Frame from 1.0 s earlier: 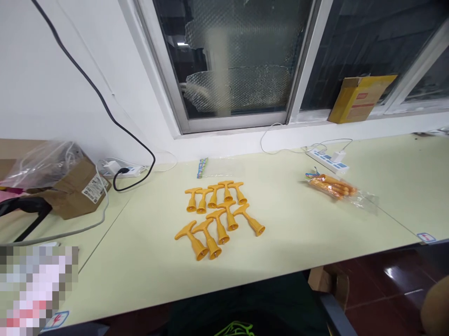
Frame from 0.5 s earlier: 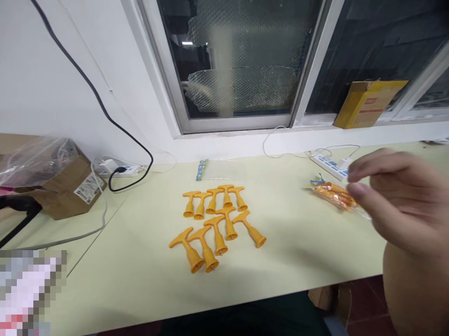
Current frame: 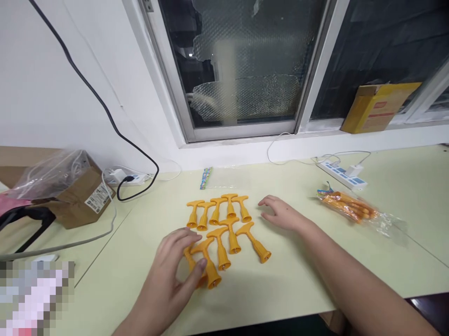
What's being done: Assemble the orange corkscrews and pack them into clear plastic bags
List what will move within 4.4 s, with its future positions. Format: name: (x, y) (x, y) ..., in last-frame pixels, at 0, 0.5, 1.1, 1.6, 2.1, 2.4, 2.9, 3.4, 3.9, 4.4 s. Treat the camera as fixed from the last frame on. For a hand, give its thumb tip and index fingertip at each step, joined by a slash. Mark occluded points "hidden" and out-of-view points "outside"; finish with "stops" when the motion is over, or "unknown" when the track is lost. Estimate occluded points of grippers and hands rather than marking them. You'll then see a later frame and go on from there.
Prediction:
clear plastic bag with colorful header: (223, 178) (223, 178) (223, 178) (223, 178) (223, 178) (224, 180) (245, 182) (223, 192) (209, 200) (205, 192)
orange T-handle corkscrew: (193, 264) (197, 264) (195, 256) (186, 272) stops
orange T-handle corkscrew: (209, 264) (212, 260) (211, 251) stops
orange T-handle corkscrew: (194, 214) (194, 214) (194, 214) (198, 206) (198, 211) (198, 209) (194, 213) (192, 219) stops
left hand: (200, 265)/(200, 240) (213, 274)/(220, 251) (211, 246)/(217, 228) (208, 207)/(207, 203) (205, 208)/(204, 206) (203, 207)/(203, 205) (198, 206)/(199, 200) (222, 207)/(218, 200) (213, 204)/(207, 201) (210, 205)/(207, 203)
right hand: (264, 214)/(259, 207) (254, 248)/(251, 240) (252, 237)/(252, 233) (261, 219)/(259, 217) (257, 200)/(252, 193) (252, 194)/(247, 186) (269, 187)/(270, 190) (254, 210)/(252, 208) (254, 210)/(252, 210) (252, 206)/(250, 202)

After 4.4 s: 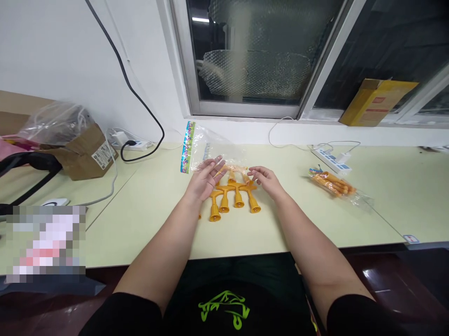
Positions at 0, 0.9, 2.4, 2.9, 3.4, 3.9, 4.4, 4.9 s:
clear plastic bag with colorful header: (213, 154) (226, 150) (247, 172) (214, 159) (213, 159) (211, 160) (219, 159) (228, 163)
orange T-handle corkscrew: (252, 199) (252, 199) (252, 199) (252, 199) (262, 200) (273, 167) (240, 171) (232, 168)
left hand: (216, 164)/(213, 163) (228, 171)/(216, 163) (235, 172)/(235, 169) (198, 157)/(203, 157) (193, 158)/(198, 157) (194, 158)/(195, 154) (208, 160)/(201, 151) (221, 166)/(217, 158)
right hand: (252, 173)/(249, 171) (259, 172)/(257, 170) (259, 172)/(244, 158) (263, 168)/(262, 168) (255, 194)/(258, 187) (272, 164)/(274, 161) (253, 174)/(250, 171) (240, 178)/(239, 172)

